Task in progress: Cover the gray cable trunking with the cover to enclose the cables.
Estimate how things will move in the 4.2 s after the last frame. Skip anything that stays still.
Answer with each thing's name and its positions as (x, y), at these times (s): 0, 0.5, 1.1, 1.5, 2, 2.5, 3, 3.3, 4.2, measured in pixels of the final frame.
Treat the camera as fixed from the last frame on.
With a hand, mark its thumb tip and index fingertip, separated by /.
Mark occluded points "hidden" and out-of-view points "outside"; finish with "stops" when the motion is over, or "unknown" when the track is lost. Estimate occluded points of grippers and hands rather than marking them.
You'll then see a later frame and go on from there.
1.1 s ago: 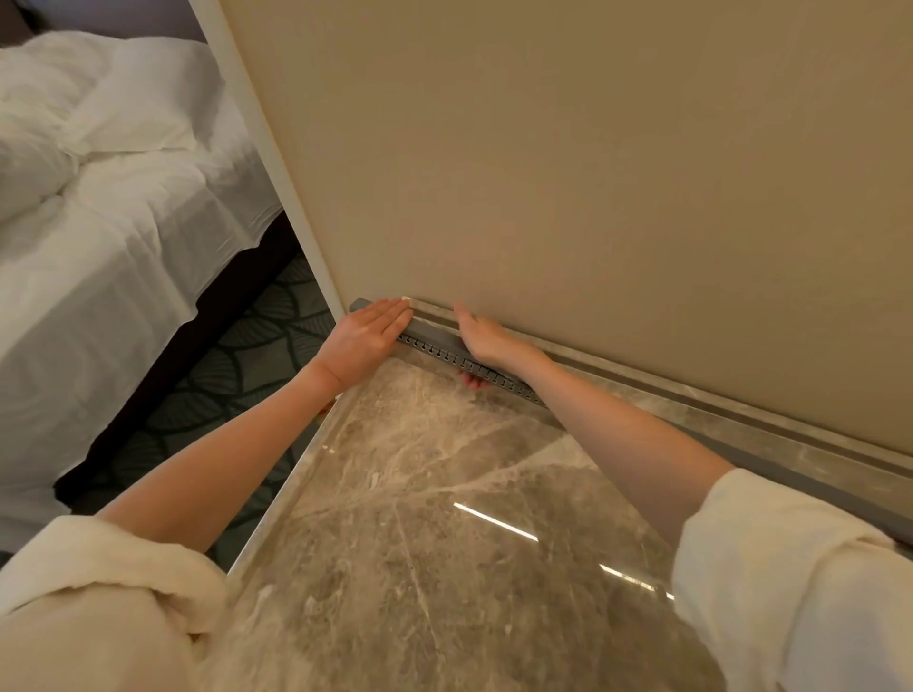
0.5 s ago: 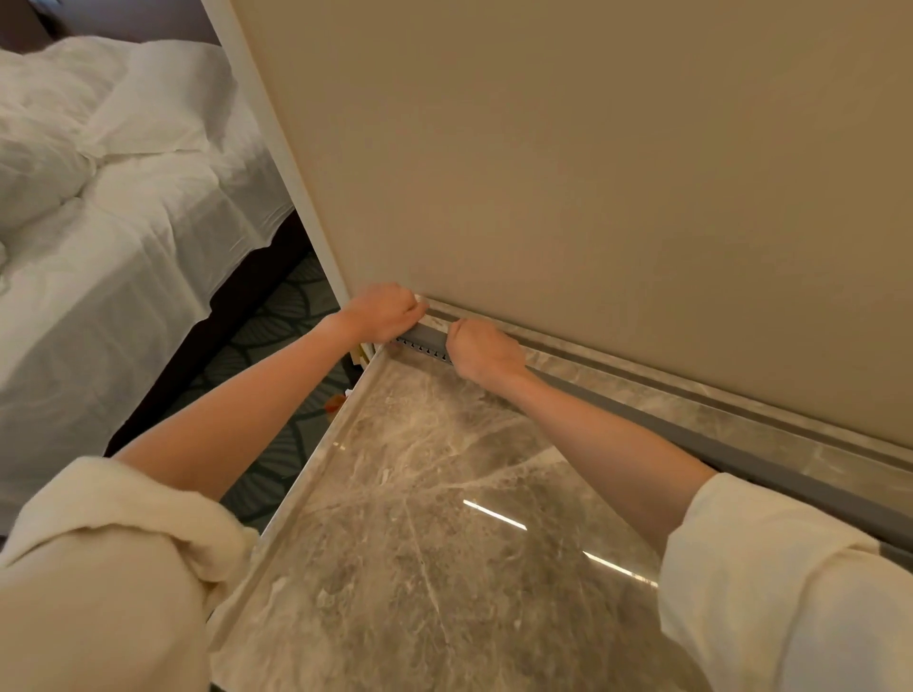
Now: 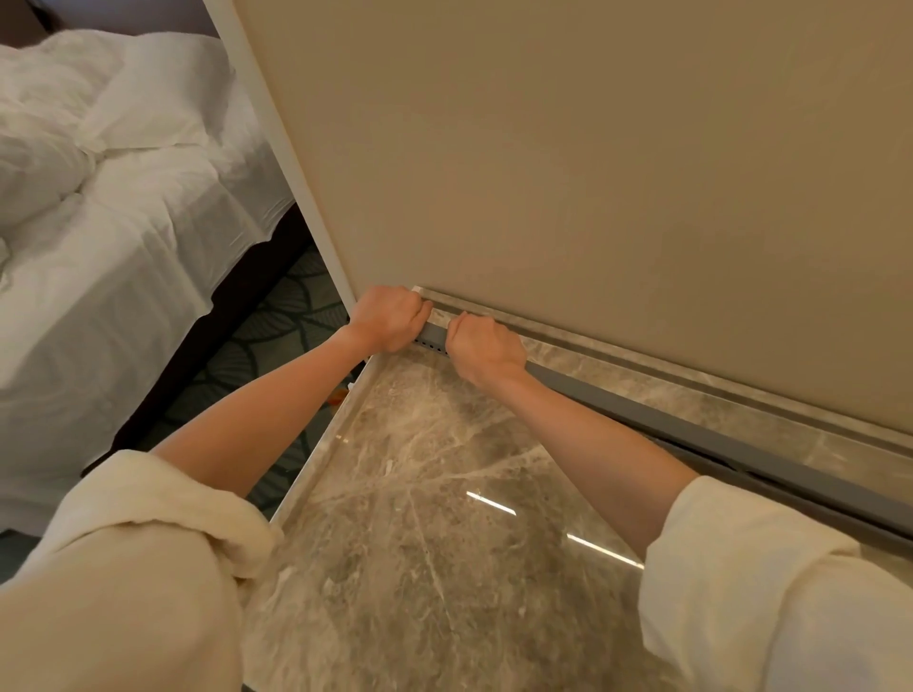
long gray perforated cable trunking with cover and cables: (699, 445) (754, 463) (767, 475) (753, 467) (791, 481) (830, 474) (862, 417) (851, 409) (824, 417)
left hand: (428, 297)/(401, 327) (426, 294)/(421, 310) (517, 348)/(514, 351) (712, 470)/(722, 427) outside outside outside outside (731, 381)/(688, 393)
right hand: (464, 319)/(464, 344) (516, 372)/(542, 374) (605, 413)/(620, 406) outside outside outside outside outside outside

